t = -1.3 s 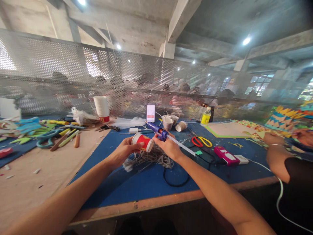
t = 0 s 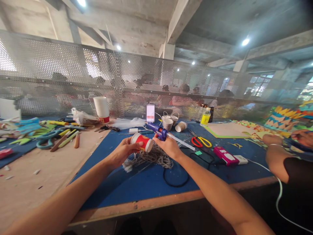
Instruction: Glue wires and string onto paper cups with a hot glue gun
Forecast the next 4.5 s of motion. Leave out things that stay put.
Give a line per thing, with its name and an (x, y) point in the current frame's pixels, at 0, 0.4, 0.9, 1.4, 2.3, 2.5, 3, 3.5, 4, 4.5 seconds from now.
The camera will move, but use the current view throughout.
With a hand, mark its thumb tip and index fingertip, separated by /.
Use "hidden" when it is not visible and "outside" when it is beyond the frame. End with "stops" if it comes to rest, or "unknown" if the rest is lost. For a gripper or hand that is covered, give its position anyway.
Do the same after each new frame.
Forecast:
red and white paper cup: (142, 142) (142, 142) (142, 142) (140, 140) (141, 143) (139, 142) (132, 137) (140, 142) (138, 141) (136, 137)
blue hot glue gun: (160, 132) (160, 131) (160, 130) (160, 131) (161, 131) (161, 131) (166, 125) (159, 131) stops
left hand: (144, 144)/(146, 140) (143, 143)/(145, 141) (143, 142)/(146, 139) (141, 138)/(144, 137) (141, 141)/(144, 138) (139, 140)/(141, 138) (133, 136)/(133, 134) (138, 140)/(142, 137) (138, 139)/(140, 137) (138, 138)/(139, 136)
right hand: (155, 137)/(155, 138) (154, 138)/(155, 138) (154, 137)/(155, 138) (152, 138)/(154, 137) (154, 137)/(154, 137) (154, 136)/(155, 138) (160, 129)/(159, 132) (153, 136)/(151, 138) stops

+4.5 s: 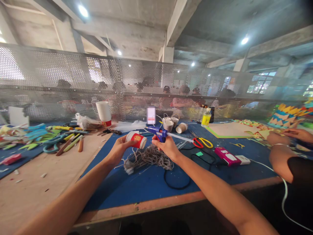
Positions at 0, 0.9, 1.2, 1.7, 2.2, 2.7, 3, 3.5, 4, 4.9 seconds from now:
red and white paper cup: (136, 140) (130, 135) stops
blue hot glue gun: (159, 133) (154, 139) stops
left hand: (138, 140)/(139, 138) (133, 136)/(133, 133) stops
right hand: (153, 140)/(153, 140) (149, 146)/(151, 147) (149, 145)/(153, 144) stops

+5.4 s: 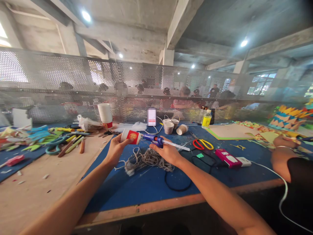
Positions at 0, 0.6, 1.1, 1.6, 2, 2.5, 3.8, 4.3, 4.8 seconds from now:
red and white paper cup: (131, 136) (132, 137) (132, 137) (135, 140) (134, 138) (133, 137) (144, 145) (146, 147) (146, 147)
blue hot glue gun: (156, 140) (157, 139) (160, 134) (161, 134) (159, 136) (162, 134) (165, 131) stops
left hand: (135, 138)/(133, 136) (135, 140)/(134, 136) (133, 138)/(133, 136) (136, 139)/(137, 136) (134, 138)/(135, 135) (132, 136)/(134, 133) (146, 150)/(146, 144) (147, 153)/(148, 148) (146, 153)/(147, 149)
right hand: (151, 145)/(156, 146) (152, 143)/(155, 143) (155, 139)/(156, 141) (154, 139)/(154, 142) (153, 141)/(153, 145) (155, 139)/(155, 142) (157, 138)/(159, 139) stops

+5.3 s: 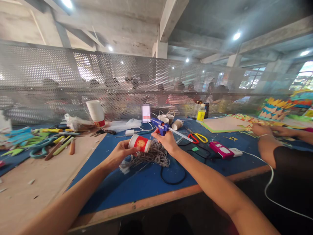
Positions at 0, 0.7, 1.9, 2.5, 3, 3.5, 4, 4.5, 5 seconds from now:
blue hot glue gun: (161, 126) (161, 126) (160, 127) (159, 128) (159, 129) (159, 129) (158, 128) (158, 130) (154, 132)
left hand: (141, 150)/(142, 146) (140, 150)/(141, 145) (139, 147)/(140, 142) (139, 145)/(140, 141) (139, 145)/(140, 140) (139, 145)/(140, 140) (137, 144)/(137, 140) (139, 146)/(141, 140) (136, 142)/(138, 140)

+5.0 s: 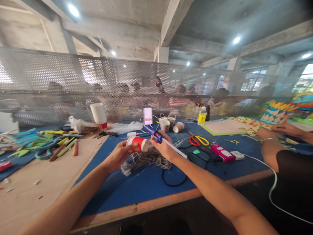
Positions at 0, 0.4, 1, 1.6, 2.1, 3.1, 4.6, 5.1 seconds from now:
red and white paper cup: (138, 144) (128, 137) (127, 136) (127, 136) (126, 136) (127, 136) (128, 137) (129, 137)
blue hot glue gun: (156, 134) (153, 137) (150, 140) (150, 140) (150, 141) (150, 140) (152, 139) (153, 136)
left hand: (138, 144)/(140, 142) (131, 137)/(132, 136) (129, 136)/(129, 136) (130, 136)/(130, 136) (130, 136)/(129, 136) (129, 136)/(129, 136) (131, 137)/(132, 135) (132, 138)/(133, 136)
right hand: (151, 139)/(153, 139) (147, 142)/(149, 142) (145, 146)/(150, 146) (145, 147)/(150, 146) (146, 147)/(152, 146) (146, 146)/(152, 146) (147, 144)/(153, 145) (149, 141)/(153, 141)

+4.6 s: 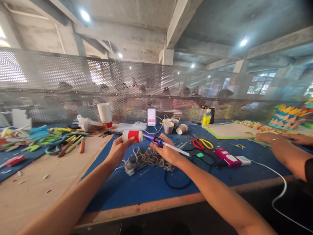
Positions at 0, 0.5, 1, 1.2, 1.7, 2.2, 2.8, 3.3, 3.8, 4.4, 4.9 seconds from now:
red and white paper cup: (133, 136) (134, 137) (139, 140) (141, 140) (141, 141) (141, 142) (144, 145) stops
blue hot glue gun: (156, 140) (157, 137) (159, 135) stops
left hand: (136, 137)/(136, 135) (137, 138)/(137, 136) (140, 141)/(142, 140) (141, 142)/(144, 140) (141, 141)/(143, 140) (144, 144)/(145, 142) (146, 148)/(148, 145) stops
right hand: (151, 144)/(156, 146) (153, 141)/(157, 142) (150, 144)/(153, 142) (151, 144)/(155, 144) (151, 144)/(154, 143) (154, 142)/(155, 141) stops

